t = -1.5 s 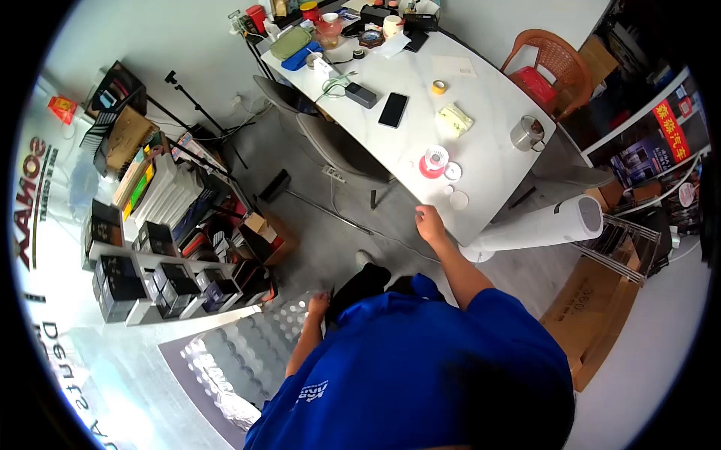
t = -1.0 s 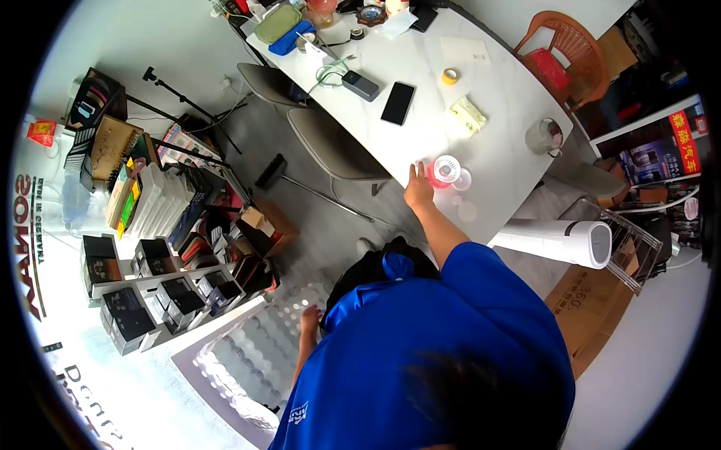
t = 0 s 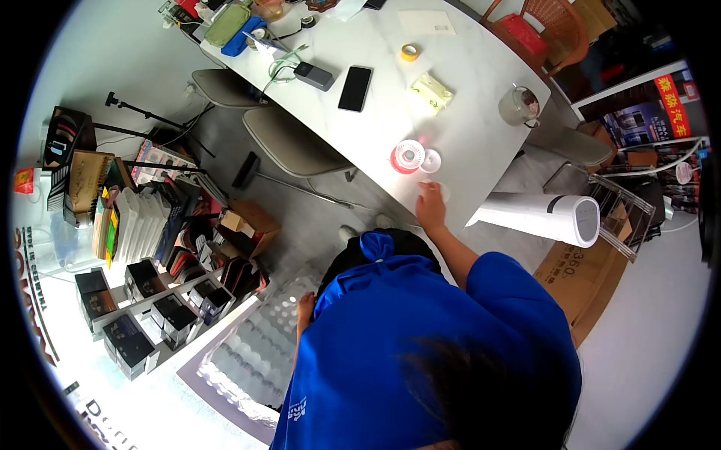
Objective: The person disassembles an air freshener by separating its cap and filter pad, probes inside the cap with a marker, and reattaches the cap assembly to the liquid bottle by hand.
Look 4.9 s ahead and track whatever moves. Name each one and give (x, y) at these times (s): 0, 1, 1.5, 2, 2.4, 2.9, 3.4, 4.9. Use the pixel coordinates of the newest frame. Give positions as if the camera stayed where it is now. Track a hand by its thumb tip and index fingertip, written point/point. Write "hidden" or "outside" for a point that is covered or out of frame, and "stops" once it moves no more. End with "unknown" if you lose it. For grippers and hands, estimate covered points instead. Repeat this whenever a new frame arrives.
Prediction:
pink air freshener bottle with white slotted cap: (407, 157) (407, 157) (407, 157) (407, 157) (407, 157) (408, 158) (407, 155) (187, 241)
round white filter pad: (442, 193) (419, 154) (413, 153) (416, 153) (417, 154) (417, 153) (417, 142) hidden
left hand: (312, 294)/(312, 290) (319, 299)/(320, 297) (321, 300)/(322, 297) (320, 299)/(322, 297) (321, 300)/(322, 297) (322, 299)/(323, 296) (305, 287)/(308, 283) (206, 283)/(170, 247)
right hand: (418, 198)/(420, 184) (424, 148)/(427, 141) (411, 154)/(414, 141) (409, 151)/(415, 144) (410, 150)/(413, 143) (417, 149)/(433, 140) (405, 158)/(418, 129) (189, 177)/(183, 179)

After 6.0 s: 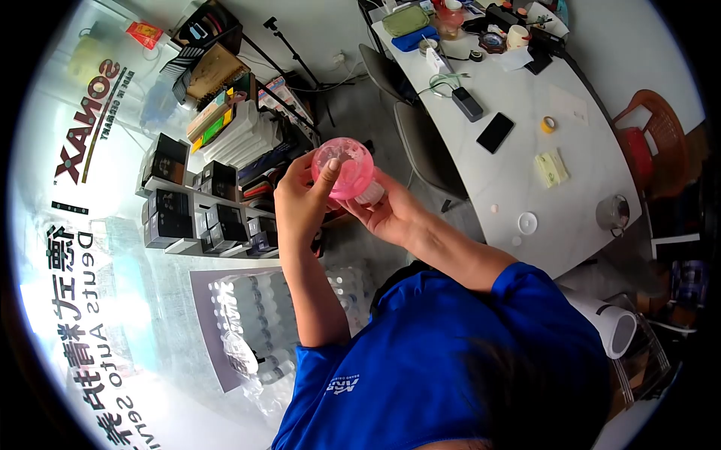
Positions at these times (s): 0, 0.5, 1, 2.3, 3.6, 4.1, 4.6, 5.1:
pink air freshener bottle with white slotted cap: (347, 172) (345, 173) (352, 173) (354, 237) (376, 228) (372, 235) (372, 241) (385, 231)
round white filter pad: hidden hidden hidden (352, 229) (396, 179) (404, 174) (511, 188) (512, 195)
left hand: (337, 159)/(322, 158) (335, 160)/(320, 158) (332, 181)/(322, 159) (323, 245)/(342, 212) (342, 236)/(361, 209) (338, 241)/(375, 213) (333, 246)/(368, 217) (346, 239)/(369, 214)
right hand: (374, 168)/(356, 175) (372, 169)/(354, 177) (385, 154)/(369, 159) (358, 252)/(350, 222) (415, 175)/(409, 167) (431, 169)/(422, 165) (517, 183)/(517, 183) (487, 165)/(486, 157)

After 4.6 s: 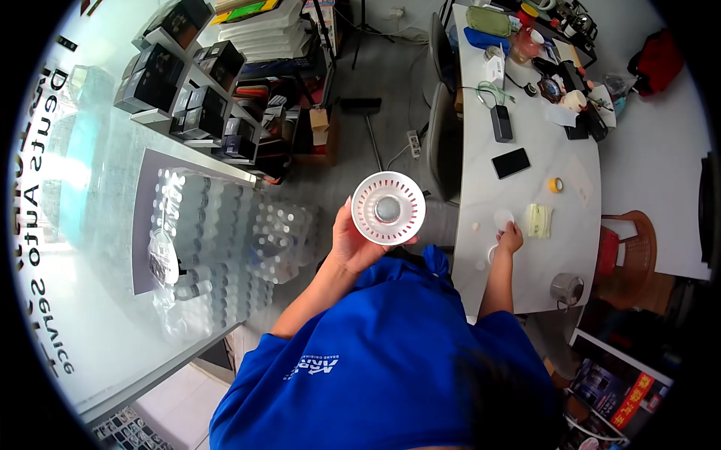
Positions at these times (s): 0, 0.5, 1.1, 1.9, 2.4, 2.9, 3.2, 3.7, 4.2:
pink air freshener bottle with white slotted cap: (386, 210) (404, 206) (389, 205) (422, 198) (413, 199) (382, 201) (364, 194) (382, 212) (382, 220)
round white filter pad: (504, 220) (502, 227) stops
left hand: (344, 196)/(391, 183) (364, 196)/(393, 179) (353, 197)/(384, 183) (406, 231)/(392, 181) (409, 244)/(367, 176) (345, 206)/(378, 185) (331, 196)/(378, 179) (351, 210)/(393, 195) (354, 214)/(391, 200)
right hand: (510, 219)/(509, 219) (511, 194)/(513, 186) (423, 229)/(427, 207) (459, 194)/(470, 161) (460, 184)/(447, 164) (440, 228)/(456, 195) (493, 246)/(499, 244) (492, 240)/(510, 233) (490, 234)/(512, 224)

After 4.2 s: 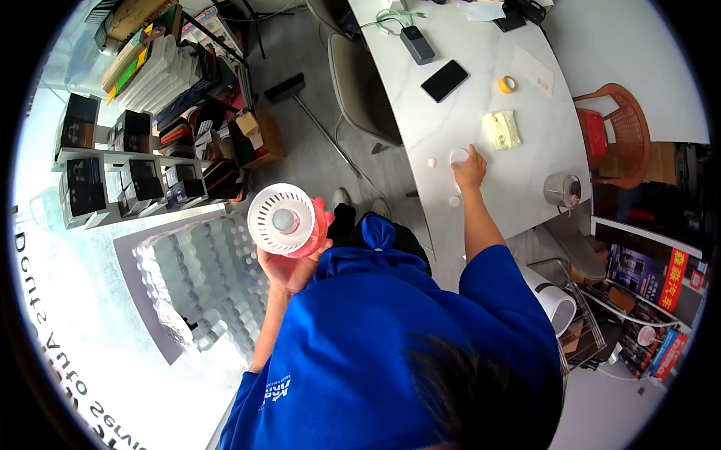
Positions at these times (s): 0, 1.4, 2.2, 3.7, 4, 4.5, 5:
pink air freshener bottle with white slotted cap: (290, 223) (309, 213) (298, 222) (319, 215) (321, 209) (304, 203) (287, 201)
round white filter pad: (458, 159) (359, 181) (300, 225) (328, 202) (337, 183) (443, 165) (449, 180)
left hand: (256, 233)/(294, 196) (265, 221)/(299, 186) (265, 231)/(292, 184) (284, 221)/(304, 187) (291, 221)/(300, 185) (270, 215)/(303, 184) (256, 213)/(294, 188)
right hand: (452, 164)/(471, 145) (376, 173)/(378, 137) (304, 231)/(306, 214) (354, 213)/(351, 198) (340, 229)/(338, 193) (438, 161)/(442, 155) (450, 184)/(460, 175)

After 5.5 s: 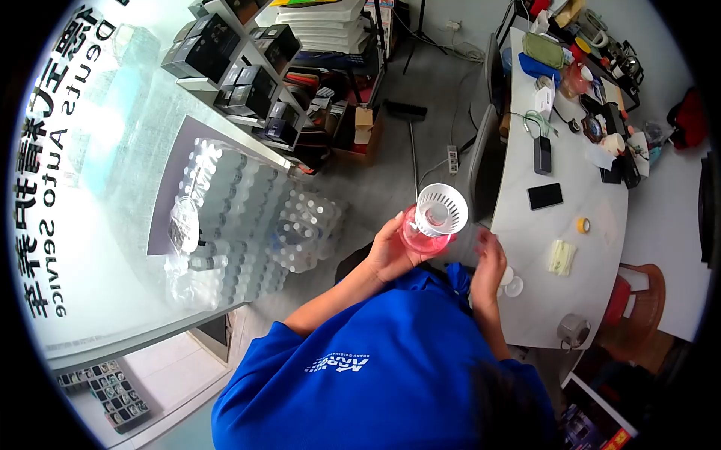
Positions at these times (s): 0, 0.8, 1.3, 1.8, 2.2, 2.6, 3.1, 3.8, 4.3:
pink air freshener bottle with white slotted cap: (434, 220) (447, 230) (448, 242) (444, 241) (453, 238) (461, 238) (470, 238) (473, 231) (466, 230)
left hand: (401, 211)/(434, 207) (412, 223)/(427, 188) (445, 245)/(467, 215) (442, 246)/(460, 217) (451, 240)/(467, 214) (460, 244)/(474, 215) (465, 239)/(484, 213) (406, 203)/(408, 210) (393, 194)/(401, 213)
right hand: (494, 237)/(482, 231) (429, 248)/(467, 211) (431, 246)/(477, 217) (425, 247)/(465, 215) (437, 245)/(483, 216) (448, 245)/(493, 217) (450, 249)/(495, 220) (447, 245)/(493, 219) (440, 247)/(485, 218)

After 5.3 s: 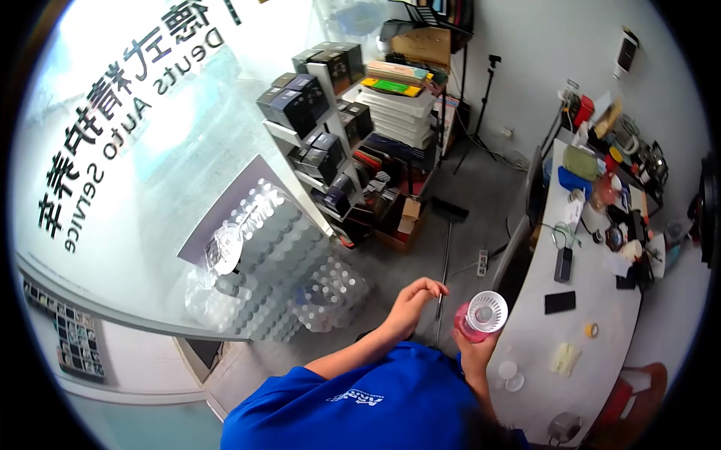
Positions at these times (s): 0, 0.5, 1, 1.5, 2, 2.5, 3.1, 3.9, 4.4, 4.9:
pink air freshener bottle with white slotted cap: (482, 316) (470, 317) (466, 316) (489, 339) (487, 336) (480, 332) (485, 361) (421, 397) outside hidden
left hand: (433, 291)/(438, 295) (473, 347)/(473, 293) (472, 339)/(475, 315) (483, 355)/(501, 326) (482, 347)/(499, 324) (477, 341)/(492, 321) (483, 382)/(498, 349) (412, 413)/(441, 393) outside unknown
right hand: (454, 331)/(488, 310) (447, 331)/(479, 311) (486, 348)/(516, 327) (493, 377)/(490, 388) (473, 363)/(478, 375) (471, 359)/(480, 369) (529, 399)/(531, 394) outside outside unknown

